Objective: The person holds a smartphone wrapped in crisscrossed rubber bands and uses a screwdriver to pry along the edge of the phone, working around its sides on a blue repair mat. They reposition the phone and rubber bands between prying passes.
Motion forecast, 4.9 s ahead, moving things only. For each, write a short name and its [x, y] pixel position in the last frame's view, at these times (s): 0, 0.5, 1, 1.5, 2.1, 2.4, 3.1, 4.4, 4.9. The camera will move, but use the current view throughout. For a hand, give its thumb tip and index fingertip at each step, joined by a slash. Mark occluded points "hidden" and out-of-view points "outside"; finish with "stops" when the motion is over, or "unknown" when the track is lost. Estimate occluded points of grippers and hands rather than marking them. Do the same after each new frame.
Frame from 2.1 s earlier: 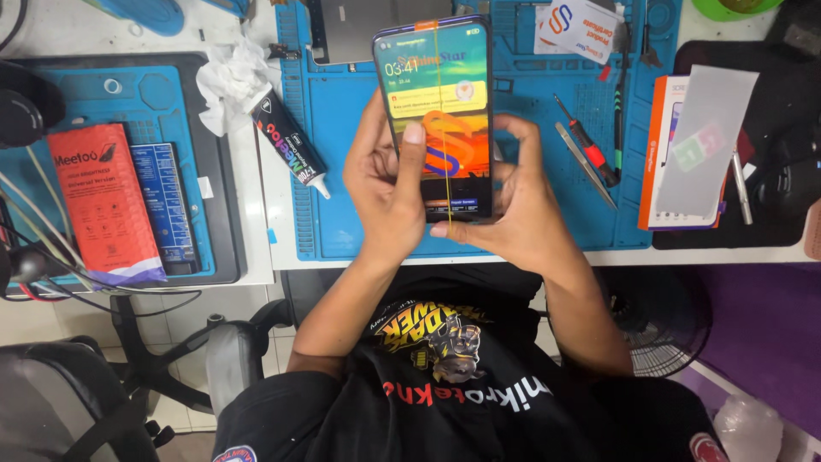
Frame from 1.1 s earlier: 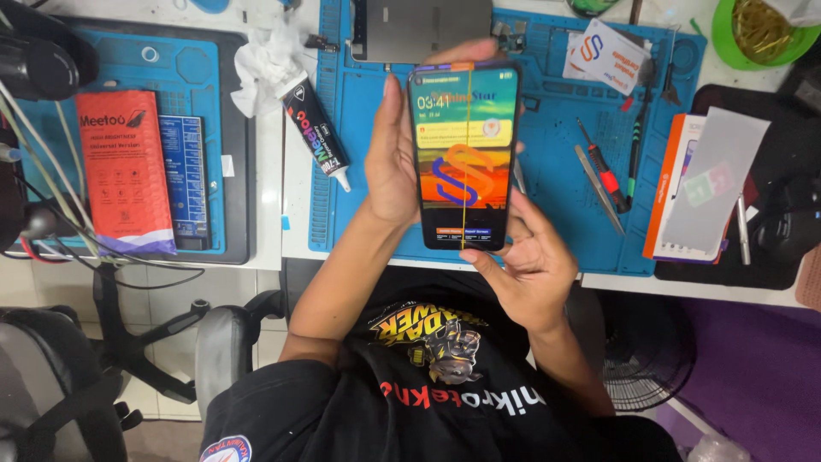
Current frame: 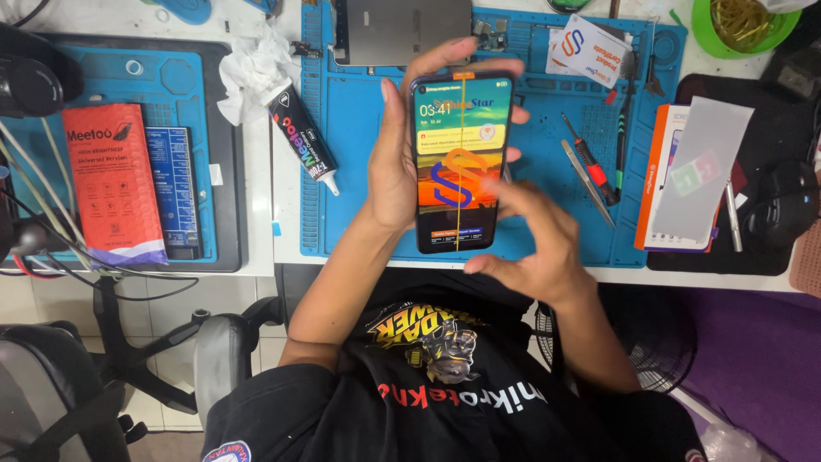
purple smartphone: [459, 164] [459, 180] [466, 176] [468, 169] [474, 192] [473, 197] [468, 185] [457, 167] [451, 196]
yellow rubber band: [460, 164] [460, 180] [468, 176] [471, 170] [476, 192] [473, 197] [471, 185] [457, 167] [453, 196]
yellow rubber band: hidden hidden hidden hidden [630, 129] [601, 120] [495, 174] [477, 160] [473, 201]
left hand: [377, 82]/[466, 57] [416, 102]/[500, 90] [416, 115]/[501, 101] [417, 121]/[492, 114] [425, 131]/[516, 148] [424, 136]/[518, 153] [449, 148]/[476, 153] [400, 121]/[468, 103] [402, 122]/[495, 180]
right hand: [463, 266]/[500, 176] [681, 110]/[712, 78] [726, 11]/[742, 13] outside [625, 119]/[722, 35] [583, 137]/[700, 35] [478, 215]/[557, 82] unknown

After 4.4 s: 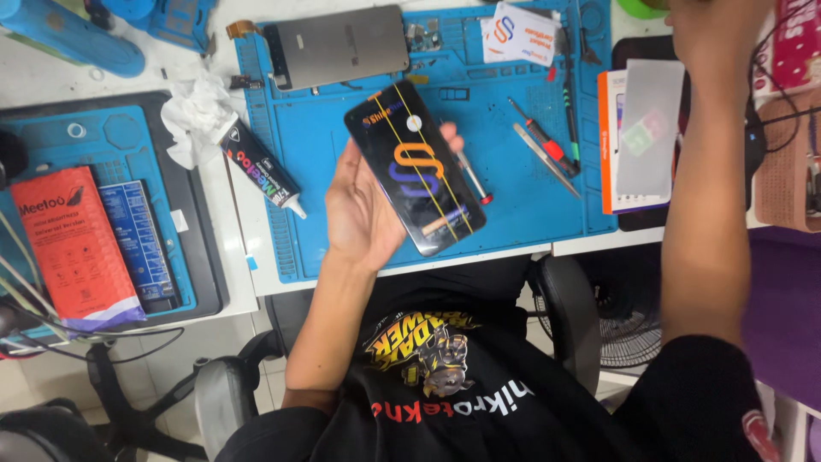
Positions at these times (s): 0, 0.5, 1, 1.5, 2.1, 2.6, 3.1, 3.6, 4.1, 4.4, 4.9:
purple smartphone: [416, 168] [412, 196] [424, 195] [454, 187] [448, 185] [453, 183] [409, 159] [395, 149] [369, 137] [374, 151] [387, 159]
yellow rubber band: [416, 168] [415, 196] [434, 191] [451, 187] [445, 185] [450, 183] [407, 158] [393, 149] [365, 137] [367, 152] [378, 160]
yellow rubber band: [434, 158] [434, 197] [433, 170] [432, 144] [429, 147] [430, 147] [373, 126] [360, 116] [330, 117] [340, 130] [373, 148]
yellow rubber band: hidden hidden hidden [497, 157] [496, 117] [491, 123] [440, 150] [426, 148] [390, 132] [384, 148] [377, 158]
left hand: [351, 132]/[415, 103] [351, 133]/[452, 173] [408, 149]/[434, 151] [445, 175]/[421, 143] [441, 176]/[415, 143] [443, 178]/[413, 143] [394, 152]/[361, 123] [378, 141]/[345, 110] [347, 129]/[323, 102] [358, 137]/[325, 101] [415, 167]/[355, 100]

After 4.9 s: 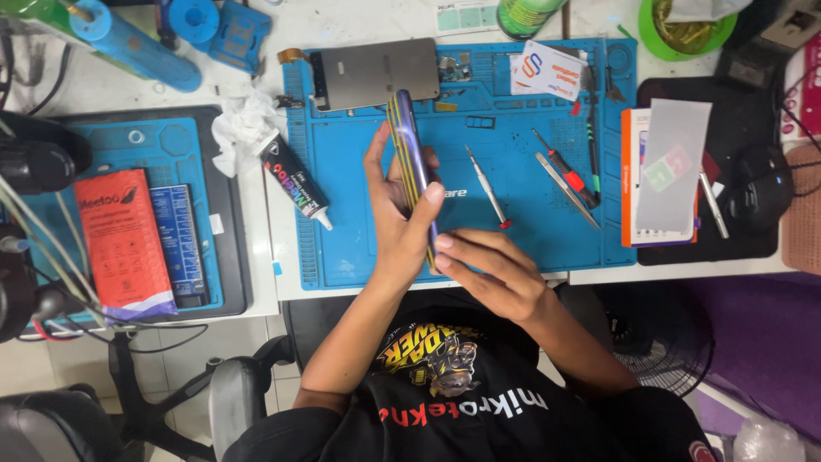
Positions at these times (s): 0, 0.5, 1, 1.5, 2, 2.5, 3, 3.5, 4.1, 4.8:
purple smartphone: [416, 180] [414, 187] [443, 191] [457, 201] [457, 197] [454, 197] stops
yellow rubber band: [406, 179] [416, 187] [444, 191] [459, 201] [458, 197] [456, 197] stops
yellow rubber band: [403, 169] [432, 187] [463, 191] [478, 201] [477, 198] [475, 198] stops
yellow rubber band: [406, 178] [399, 187] [424, 192] [440, 201] [440, 197] [438, 197] [435, 195] stops
left hand: [441, 188]/[390, 125] [370, 169]/[442, 143] [400, 174]/[465, 145] [422, 184]/[479, 158] [423, 178]/[479, 156] [421, 177]/[479, 157] [418, 176]/[475, 155] [414, 176]/[472, 155] [413, 175]/[471, 154] [414, 182]/[470, 155]
right hand: [439, 262]/[441, 252] [814, 109]/outside [729, 211]/[753, 191] [736, 211]/[762, 185] [735, 206]/[757, 187] [734, 200]/[758, 182] [734, 200]/[767, 181] stops

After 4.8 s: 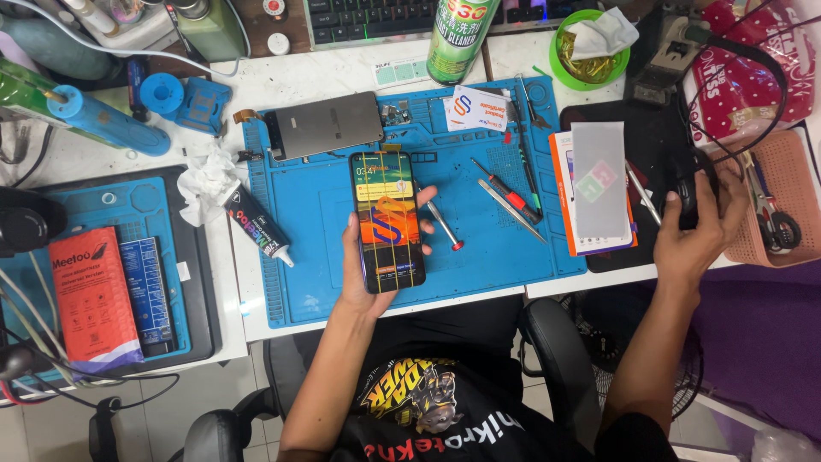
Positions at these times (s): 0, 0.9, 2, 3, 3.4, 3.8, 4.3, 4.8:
purple smartphone: [387, 221] [386, 220] [386, 223] [370, 317] [360, 311] [371, 285] [388, 250] [390, 243]
yellow rubber band: [389, 221] [388, 220] [387, 222] [374, 317] [362, 311] [373, 285] [390, 250] [394, 243]
yellow rubber band: [407, 219] [405, 219] [403, 220] [398, 313] [385, 306] [394, 279] [408, 246] [411, 241]
yellow rubber band: [371, 222] [370, 221] [370, 225] [349, 322] [339, 319] [352, 290] [371, 254] [375, 245]
left hand: [350, 209]/[405, 182] [349, 207]/[404, 181] [349, 210]/[405, 183] [318, 331]/[393, 282] [313, 325]/[382, 282] [327, 294]/[391, 254] [349, 250]/[411, 222] [345, 240]/[417, 218]
right hand: [674, 200]/[693, 180] [673, 197]/[688, 175] [675, 205]/[690, 183] outside [500, 330]/[508, 334] unknown

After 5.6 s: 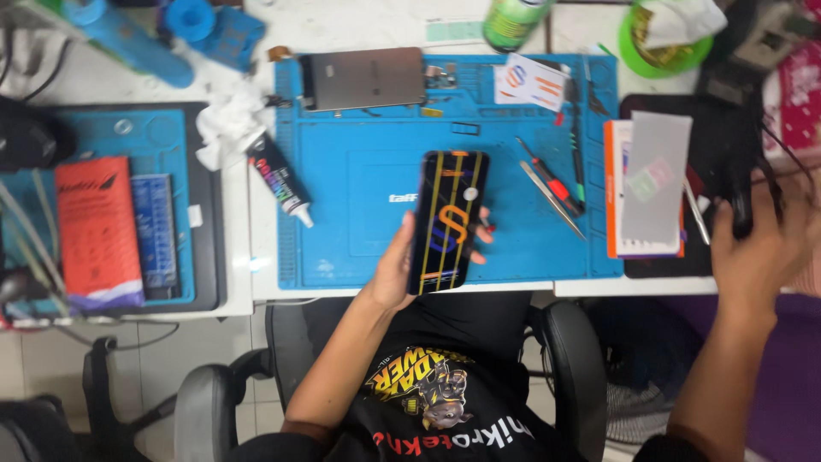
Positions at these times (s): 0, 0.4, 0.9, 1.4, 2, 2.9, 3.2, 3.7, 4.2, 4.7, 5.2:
black computer mouse: [749, 193] [728, 209] stops
right hand: [730, 220]/[755, 193] [725, 220]/[742, 198] stops

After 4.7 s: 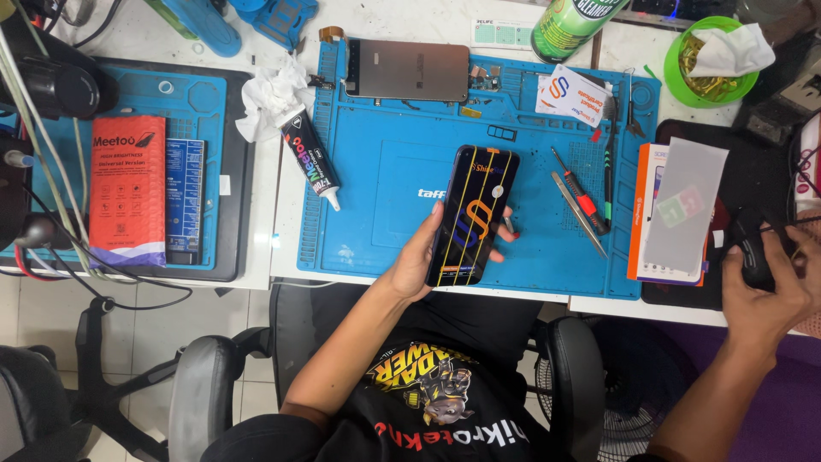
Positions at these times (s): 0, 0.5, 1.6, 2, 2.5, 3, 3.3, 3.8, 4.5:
purple smartphone: [472, 216] [470, 216] [468, 240] [502, 287] [495, 305] [421, 248] [452, 256] [448, 288] [414, 322]
yellow rubber band: [475, 216] [473, 216] [467, 240] [505, 291] [462, 269] [420, 248] [451, 256] [439, 299] [416, 326]
yellow rubber band: [490, 218] [488, 218] [486, 244] [509, 295] [475, 273] [442, 251] [474, 258] [452, 303] [418, 330]
yellow rubber band: [457, 213] [455, 213] [443, 237] [502, 287] [449, 267] [397, 247] [427, 256] [427, 295] [414, 322]
yellow rubber band: hidden hidden hidden [534, 280] [504, 320] [498, 274] [527, 232] [470, 266] hidden
black computer mouse: [761, 246] [760, 246] [748, 271] stops
left hand: [438, 198]/[501, 199] [436, 199]/[500, 200] [422, 220]/[497, 217] [474, 269]/[514, 289] [501, 284]/[520, 270] [369, 213]/[460, 220] [402, 225]/[487, 217] [416, 285]/[441, 222] [393, 314]/[408, 282]
right hand: [743, 267]/[762, 239] [741, 268]/[762, 240] outside/[815, 291] [527, 323]/[529, 196] [502, 317]/[429, 194] [585, 305]/[604, 211] [633, 265]/[698, 173] [459, 271]/[463, 236] [470, 231]/[462, 225]

